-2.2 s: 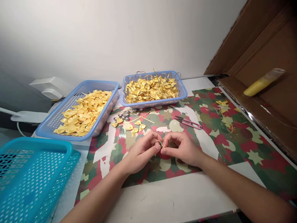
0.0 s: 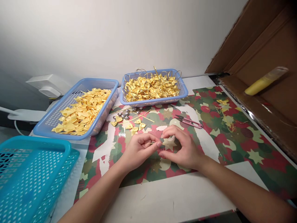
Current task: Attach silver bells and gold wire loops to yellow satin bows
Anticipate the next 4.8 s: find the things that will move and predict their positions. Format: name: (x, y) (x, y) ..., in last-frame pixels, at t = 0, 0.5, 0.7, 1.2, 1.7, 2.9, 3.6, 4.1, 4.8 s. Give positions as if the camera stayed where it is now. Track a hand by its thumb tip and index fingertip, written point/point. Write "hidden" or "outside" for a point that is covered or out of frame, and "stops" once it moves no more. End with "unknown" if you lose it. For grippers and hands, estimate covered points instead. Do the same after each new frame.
left hand: (161, 142)/(160, 147) (162, 140)/(162, 146) (162, 141)/(159, 148) (162, 141)/(157, 149) (160, 140)/(156, 149) (159, 140)/(155, 148) (158, 138)/(155, 146) (157, 138)/(154, 146) (156, 138)/(152, 146)
right hand: (161, 149)/(164, 141) (166, 142)/(162, 144) (166, 143)/(163, 145) (168, 141)/(163, 145) (169, 141)/(169, 145) (166, 145)/(167, 149) (168, 142)/(169, 146) stops

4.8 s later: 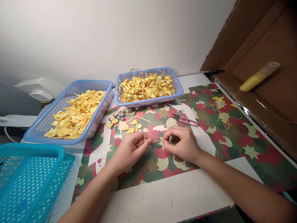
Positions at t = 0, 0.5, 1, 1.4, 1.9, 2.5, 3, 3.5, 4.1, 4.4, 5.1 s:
thin gold wire: (158, 141) (161, 147) (160, 148) (160, 147) (160, 146) (159, 148) (158, 146) (159, 147) (161, 144) (179, 171) (168, 158)
left hand: (152, 139)/(149, 147) (160, 151)/(163, 145) (159, 144)/(155, 155) (158, 145)/(153, 155) (158, 145)/(153, 155) (159, 145)/(154, 155) (158, 144)/(150, 154) (159, 145)/(153, 154) (156, 143)/(149, 154) (174, 175)/(175, 178) (172, 167)/(171, 173)
right hand: (167, 141)/(167, 144) (165, 145)/(166, 149) (162, 146)/(165, 148) (164, 146)/(164, 146) (165, 145)/(167, 149) (164, 147)/(164, 150) (170, 136)/(169, 138) (160, 146)/(160, 147) (165, 137)/(168, 145) (155, 155)/(157, 168) (158, 142)/(156, 145)

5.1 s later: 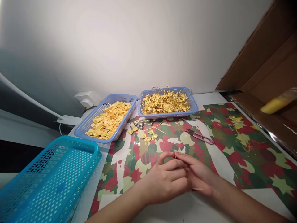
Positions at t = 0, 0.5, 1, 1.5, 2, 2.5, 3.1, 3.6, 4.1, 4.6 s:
thin gold wire: (182, 170) (186, 157) (186, 163) (186, 163) (181, 162) (177, 159) stops
yellow satin bow: (133, 130) hidden hidden hidden (167, 146) (170, 150) (169, 151) (170, 151) (170, 154) (169, 154)
left hand: (186, 179)/(185, 185) (143, 133)/(145, 131) (134, 131)/(135, 135) (133, 137)/(133, 137) (166, 145)/(168, 140) (169, 153)/(171, 143) (169, 154)/(171, 144) (169, 154)/(171, 144) (171, 157)/(172, 147) (169, 154)/(173, 148)
right hand: (172, 153)/(170, 156) (184, 142)/(182, 144) (182, 144)/(179, 147) (182, 145)/(180, 147) (176, 152)/(173, 156) (175, 156)/(171, 159) (176, 157)/(171, 161) stops

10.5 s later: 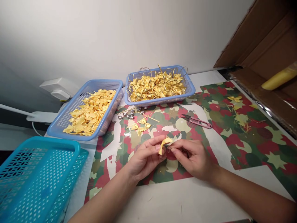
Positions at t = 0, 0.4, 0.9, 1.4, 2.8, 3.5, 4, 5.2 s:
thin gold wire: (170, 147) (169, 148) (170, 148) (172, 150) (175, 143) (171, 147) (172, 151) (171, 150)
left hand: (163, 148)/(164, 139) (163, 149)/(164, 139) (163, 148)/(165, 138) (166, 151)/(167, 141) (164, 143)/(160, 131) (167, 145)/(163, 138) (165, 147)/(168, 139) (166, 148)/(168, 139)
right hand: (173, 149)/(171, 155) (174, 149)/(170, 155) (174, 149)/(171, 155) (174, 150)/(171, 157) (178, 143)/(175, 147) (176, 148)/(174, 154) (175, 152)/(175, 158) (175, 151)/(175, 159)

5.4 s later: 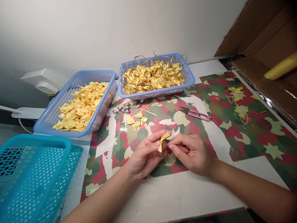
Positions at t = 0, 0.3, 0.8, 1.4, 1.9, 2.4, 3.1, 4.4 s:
yellow satin bow: (162, 141) (163, 141) (162, 139) (163, 139) (164, 140) (164, 139) (166, 146) (166, 140)
left hand: (163, 142)/(166, 133) (165, 144)/(169, 133) (163, 143)/(161, 130) (162, 144)/(162, 134) (162, 144)/(163, 135) (162, 144)/(163, 135) (166, 149)/(169, 138) (169, 143)/(167, 133)
right hand: (172, 145)/(172, 154) (172, 144)/(171, 153) (172, 143)/(172, 151) (172, 144)/(172, 152) (172, 144)/(172, 152) (172, 145)/(173, 153) (171, 148)/(175, 157) (169, 138)/(167, 148)

